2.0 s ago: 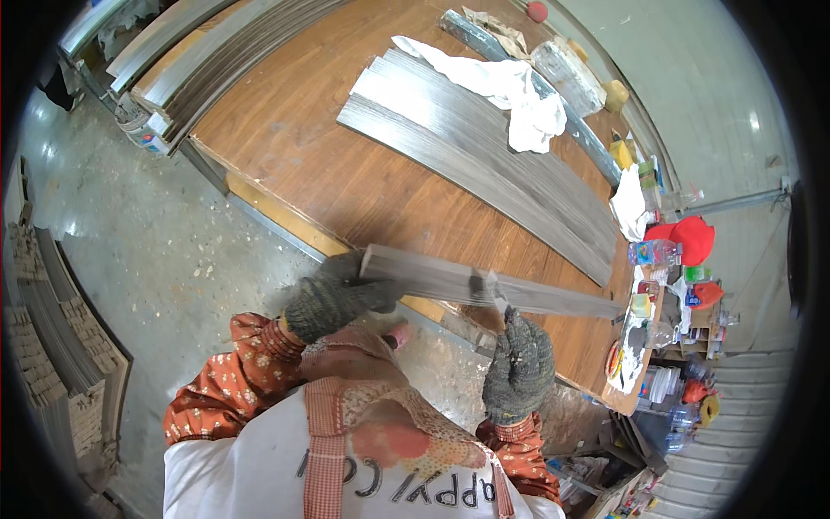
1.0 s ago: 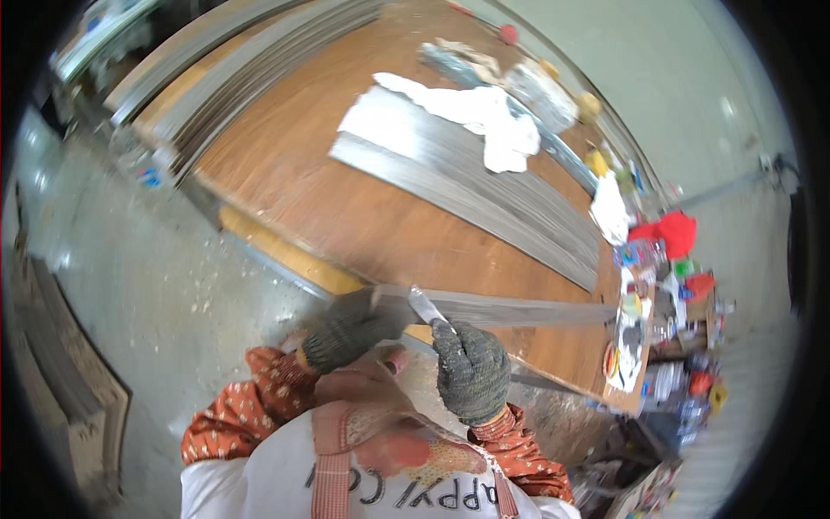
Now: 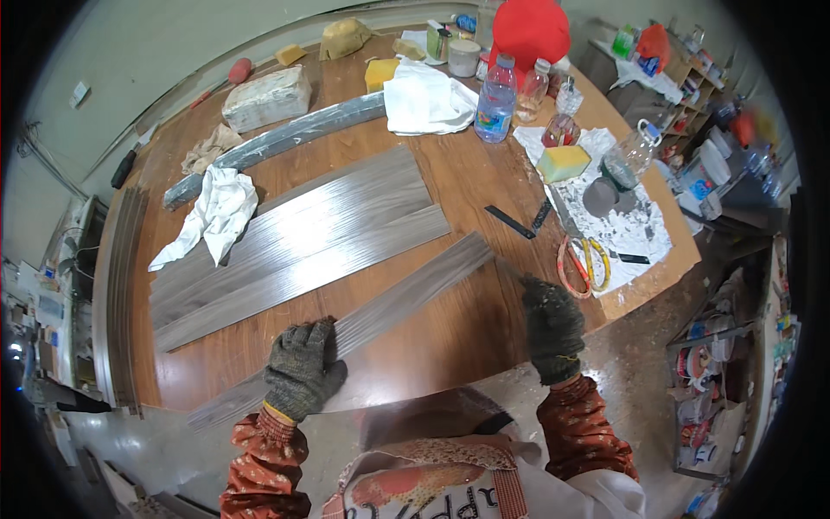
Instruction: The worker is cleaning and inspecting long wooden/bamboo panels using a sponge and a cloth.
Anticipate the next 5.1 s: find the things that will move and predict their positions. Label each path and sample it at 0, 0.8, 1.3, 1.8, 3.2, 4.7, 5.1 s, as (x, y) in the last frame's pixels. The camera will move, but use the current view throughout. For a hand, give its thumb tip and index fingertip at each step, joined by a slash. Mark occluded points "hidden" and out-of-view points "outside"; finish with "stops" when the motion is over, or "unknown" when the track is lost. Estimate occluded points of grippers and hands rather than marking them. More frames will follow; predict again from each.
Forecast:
long grey wood-grain panel: (348, 332) (353, 346) (336, 338) (334, 336) (318, 376) (258, 232) (347, 233)
metal scraper blade: (528, 283) (595, 136) (580, 132) (580, 132) (580, 132) hidden hidden
yellow and pale green sponge: (563, 163) (563, 163) (551, 171) (540, 145) (405, 177) (496, 156) (496, 156)
left hand: (339, 365)/(325, 323) (354, 405)/(317, 365) (307, 379)/(294, 354) (317, 374)/(298, 346) (328, 425)/(290, 396) (214, 313)/(206, 296) (215, 200)/(205, 198)
right hand: (530, 300)/(522, 286) (607, 151)/(605, 139) (558, 164)/(537, 144) (559, 166)/(534, 128) (430, 184)/(432, 122) (330, 299)/(336, 242) (393, 317)/(417, 273)

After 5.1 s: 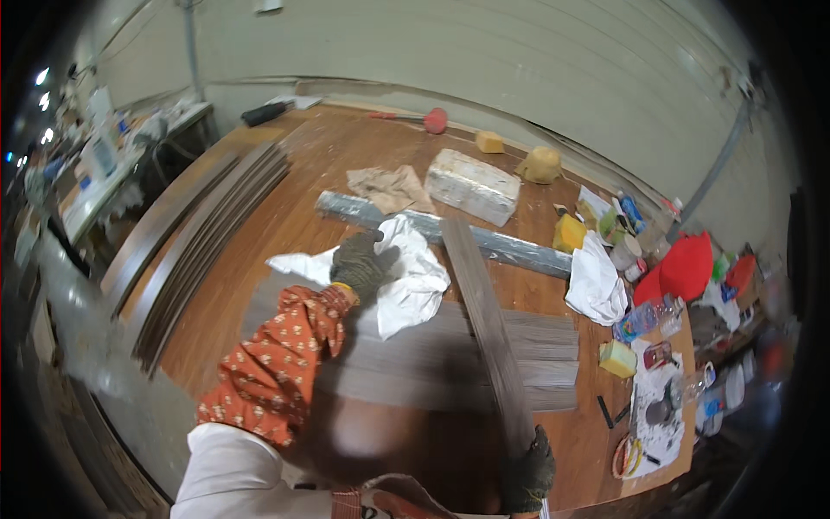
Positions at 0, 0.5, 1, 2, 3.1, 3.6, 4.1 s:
long grey wood-grain panel: (501, 370) (488, 394) (453, 401) (431, 431) stops
crumpled white cloth: (399, 270) (354, 269) (350, 261) stops
beige rag: (390, 188) (390, 188) (402, 191) (397, 329) (398, 319) (395, 322) (385, 318)
left hand: (396, 259)/(379, 243) (360, 246)/(366, 234) (383, 194)/(379, 186) (404, 324)/(405, 307) (411, 330)/(414, 314) (402, 324)/(400, 299) (395, 321)/(393, 304)
right hand: (505, 453)/(539, 429) (475, 479)/(512, 460) (449, 481)/(492, 463) (440, 505)/(472, 475) stops

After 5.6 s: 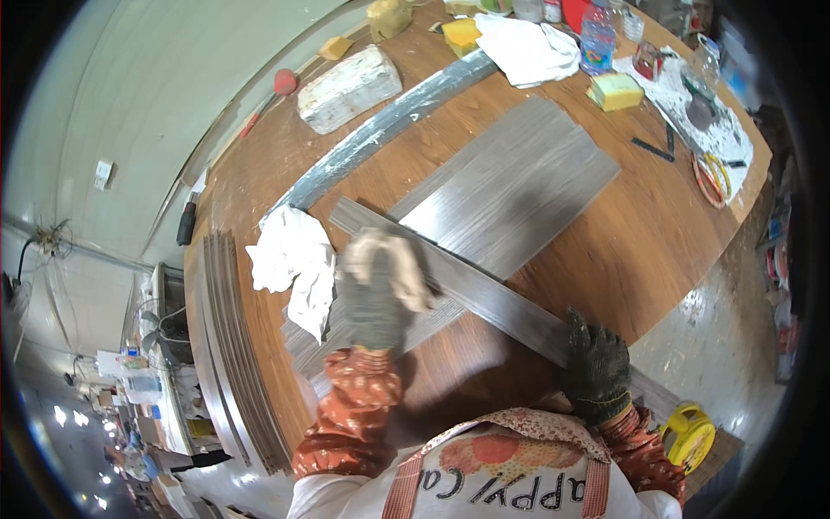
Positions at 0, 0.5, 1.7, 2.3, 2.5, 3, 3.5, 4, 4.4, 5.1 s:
long grey wood-grain panel: (499, 305) (544, 295) (555, 35) (506, 212) (492, 285) (515, 323) stops
metal scraper blade: hidden hidden hidden (662, 70) (650, 46) (593, 175) (550, 211) (542, 213) stops
beige rag: (389, 263) (282, 176) (393, 180) stops
left hand: (361, 273)/(374, 256) (251, 177)/(252, 169) (618, 64)/(555, 40) (524, 313)/(479, 294) (521, 350)/(483, 340) (542, 368)/(499, 354) (534, 371)/(490, 351) stops
right hand: (572, 361)/(574, 312) (605, 383)/(624, 333) (642, 197)/(648, 127) (650, 59)/(655, 55) (654, 41)/(660, 40) (616, 151)/(607, 169) (574, 191)/(587, 210) (565, 192)/(575, 208) (565, 194)/(576, 207) (572, 232)/(560, 218)

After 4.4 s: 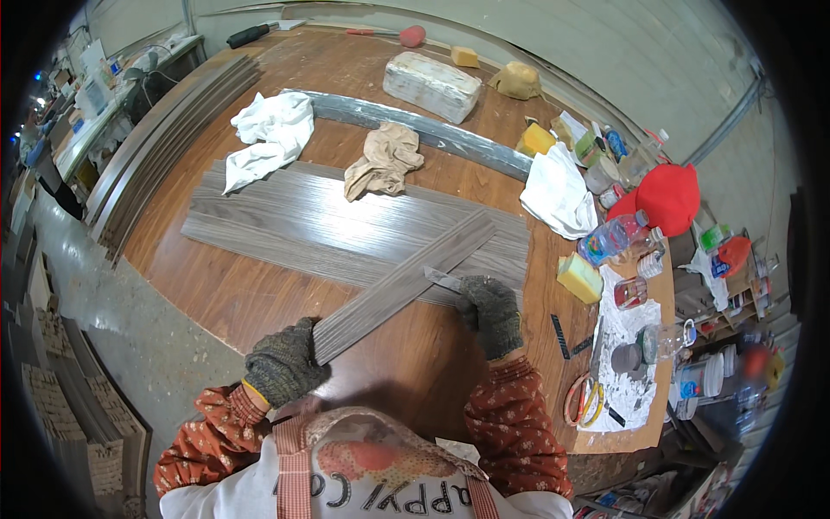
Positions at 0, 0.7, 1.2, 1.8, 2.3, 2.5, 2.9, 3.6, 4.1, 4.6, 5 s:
long grey wood-grain panel: (345, 324) (346, 325) hidden hidden (344, 326) (346, 325) (343, 326) (342, 327) (330, 316) stops
metal scraper blade: (444, 279) (438, 281) (440, 279) (435, 278) (433, 281) (436, 279) (441, 275) (447, 269) (433, 254) (428, 260) (429, 260)
right hand: (469, 285)/(467, 301) (447, 314)/(448, 295) (447, 308)/(452, 288) (442, 309)/(446, 293) (442, 313)/(447, 297) (443, 313)/(447, 294) (452, 307)/(454, 287) (471, 282)/(471, 270) (465, 244)/(446, 239) (451, 247)/(437, 248) (453, 246)/(439, 248)

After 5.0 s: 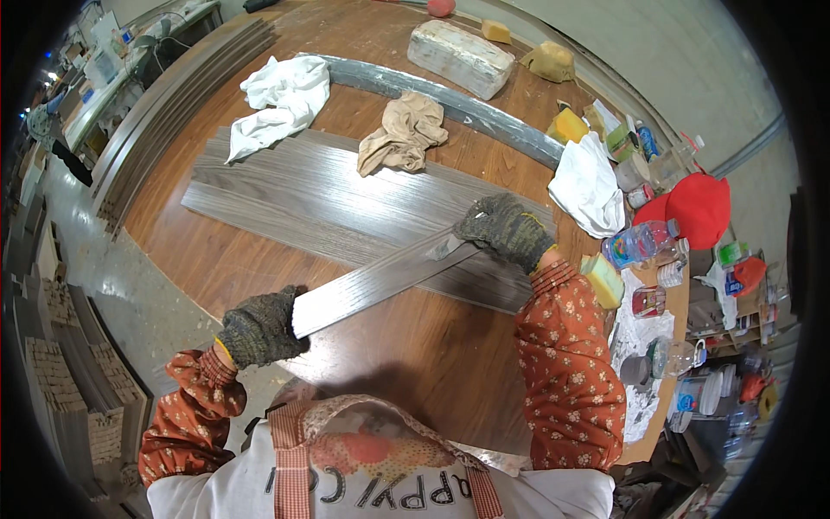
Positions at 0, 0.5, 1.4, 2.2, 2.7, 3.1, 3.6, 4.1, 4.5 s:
long grey wood-grain panel: (332, 301) (332, 302) (333, 297) (331, 290) (328, 272) (292, 285) (289, 281) stops
metal scraper blade: (446, 245) (447, 242) (447, 255) (457, 255) (464, 253) (450, 292) (406, 312) (398, 314) (397, 315)
left hand: (305, 344)/(302, 297) (305, 343)/(303, 296) (307, 344)/(304, 297) (296, 337)/(295, 282) (282, 308)/(287, 265) (250, 287)/(269, 252) (259, 263)/(268, 241) stops
right hand: (474, 233)/(458, 233) (469, 228)/(458, 223) (475, 279)/(468, 265) (482, 281)/(478, 265) (479, 280)/(482, 254) (476, 307)/(471, 283) (433, 320)/(423, 303) (425, 319)/(413, 303) (419, 316)/(408, 300)

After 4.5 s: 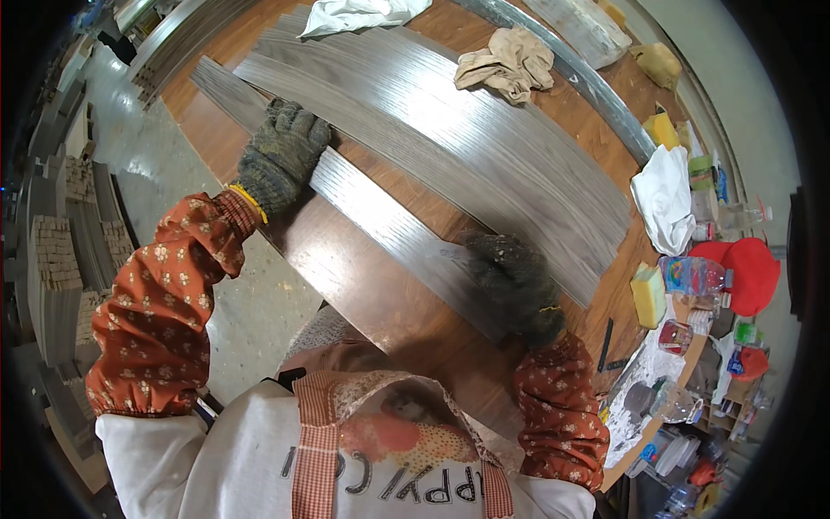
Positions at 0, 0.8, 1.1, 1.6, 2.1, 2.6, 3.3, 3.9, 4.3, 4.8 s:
long grey wood-grain panel: (337, 182) (339, 186) (340, 188) (337, 189) (339, 187) (333, 178) (358, 196) (317, 238) (313, 237) (308, 240)
metal scraper blade: (455, 253) (454, 254) (463, 256) (460, 255) (455, 251) (456, 247) (458, 296) (429, 305) (414, 299) (421, 301)
left hand: (309, 153)/(325, 128) (312, 147)/(323, 130) (308, 145)/(318, 125) (302, 145)/(315, 122) (306, 145)/(317, 123) (308, 146)/(321, 125) (311, 185)/(345, 157) (256, 247)/(304, 202) (252, 249)/(303, 197) (245, 250)/(293, 204)
right hand: (478, 262)/(473, 241) (480, 271)/(477, 247) (473, 267)/(473, 241) (467, 267)/(466, 238) (471, 265)/(465, 242) (489, 267)/(484, 240) (461, 331)/(459, 312) (410, 335)/(429, 326) (381, 326)/(416, 313) (375, 318)/(424, 310)

